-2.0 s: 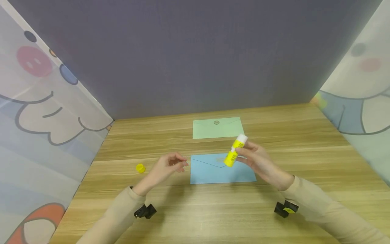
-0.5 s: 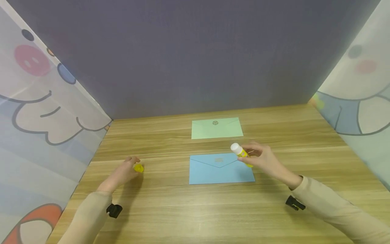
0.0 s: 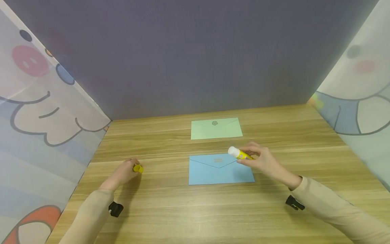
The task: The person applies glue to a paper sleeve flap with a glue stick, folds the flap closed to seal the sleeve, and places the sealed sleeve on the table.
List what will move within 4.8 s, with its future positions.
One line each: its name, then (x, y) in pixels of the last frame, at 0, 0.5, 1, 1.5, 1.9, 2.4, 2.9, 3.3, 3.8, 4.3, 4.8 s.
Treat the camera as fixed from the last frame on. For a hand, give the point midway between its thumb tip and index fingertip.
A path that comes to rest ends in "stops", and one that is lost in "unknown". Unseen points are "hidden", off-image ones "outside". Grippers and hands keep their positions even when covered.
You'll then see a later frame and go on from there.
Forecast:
yellow glue stick: (241, 155) (241, 156) (241, 157) (239, 156) (237, 157) (235, 157) (231, 162) (230, 163) (230, 163) (230, 166) (229, 167)
yellow glue stick cap: (138, 169) (140, 168) (148, 164) (162, 161) (176, 159) (194, 157) (205, 160) (209, 161) (212, 162) (214, 165) (215, 166)
left hand: (135, 172) (137, 173) (145, 169) (159, 166) (175, 164) (194, 163) (205, 166) (209, 168) (211, 169) (214, 172) (216, 174)
right hand: (239, 159) (238, 160) (237, 160) (236, 160) (234, 160) (232, 162) (227, 166) (226, 167) (226, 168) (224, 171) (223, 171)

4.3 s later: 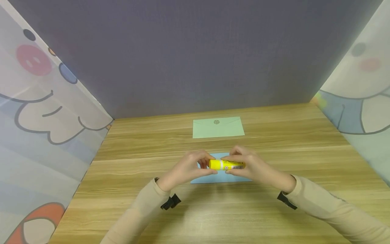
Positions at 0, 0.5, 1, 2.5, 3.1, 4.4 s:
yellow glue stick: (231, 165) (230, 166) (231, 164) (262, 122) (274, 121) (278, 126)
yellow glue stick cap: (215, 164) (216, 165) (218, 164) (266, 113) (278, 112) (282, 118)
left hand: (215, 171) (216, 173) (219, 172) (194, 167) (187, 168) (180, 169)
right hand: (225, 170) (224, 170) (226, 170) (266, 117) (279, 115) (283, 122)

